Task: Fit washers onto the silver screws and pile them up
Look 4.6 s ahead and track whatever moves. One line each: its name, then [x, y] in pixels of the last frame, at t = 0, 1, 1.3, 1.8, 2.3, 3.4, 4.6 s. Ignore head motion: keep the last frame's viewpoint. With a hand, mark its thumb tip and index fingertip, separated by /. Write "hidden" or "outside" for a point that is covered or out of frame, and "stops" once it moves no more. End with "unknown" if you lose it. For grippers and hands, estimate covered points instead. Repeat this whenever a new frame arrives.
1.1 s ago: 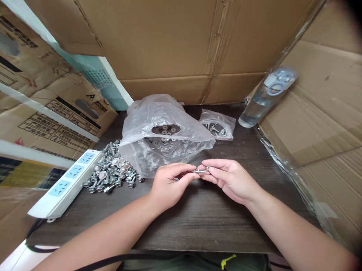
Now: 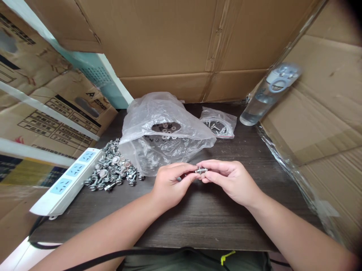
right hand: [205, 176]/[198, 167] [207, 170]/[200, 170] [206, 173]/[197, 167] [205, 170]/[205, 183] [206, 169]/[199, 169] [207, 173]/[208, 186] [211, 171]/[204, 168]

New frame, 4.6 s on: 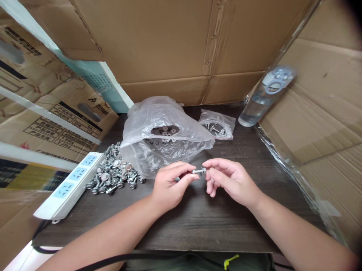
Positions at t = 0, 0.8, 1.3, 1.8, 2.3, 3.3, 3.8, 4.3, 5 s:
right hand: [210, 172]/[203, 170] [207, 176]/[203, 170] [207, 168]/[207, 184] [204, 176]/[201, 175] [206, 175]/[202, 171] [206, 173]/[202, 170] [204, 174]/[206, 186] [204, 176]/[201, 173] [205, 169]/[208, 185]

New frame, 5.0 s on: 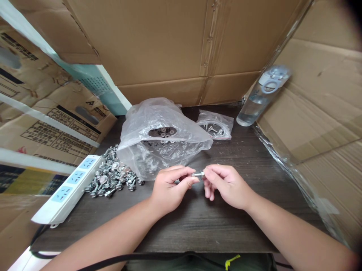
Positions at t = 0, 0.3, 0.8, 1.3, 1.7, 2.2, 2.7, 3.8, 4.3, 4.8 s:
right hand: [203, 170]/[207, 186] [204, 177]/[200, 171] [203, 172]/[207, 189] [201, 178]/[200, 175] [204, 171]/[204, 182] [201, 177]/[199, 178] [203, 175]/[199, 172] [201, 179]/[199, 176] [205, 170]/[202, 182] [201, 179]/[199, 179]

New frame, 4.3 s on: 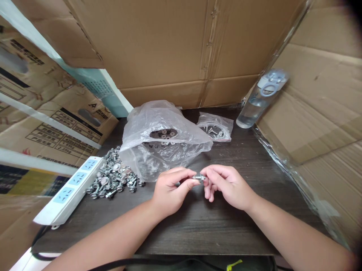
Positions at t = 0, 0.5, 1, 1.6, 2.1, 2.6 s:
right hand: [205, 172]/[202, 184] [201, 181]/[200, 180] [203, 177]/[198, 175] [201, 177]/[203, 189] [202, 182]/[201, 177] [204, 177]/[200, 177]

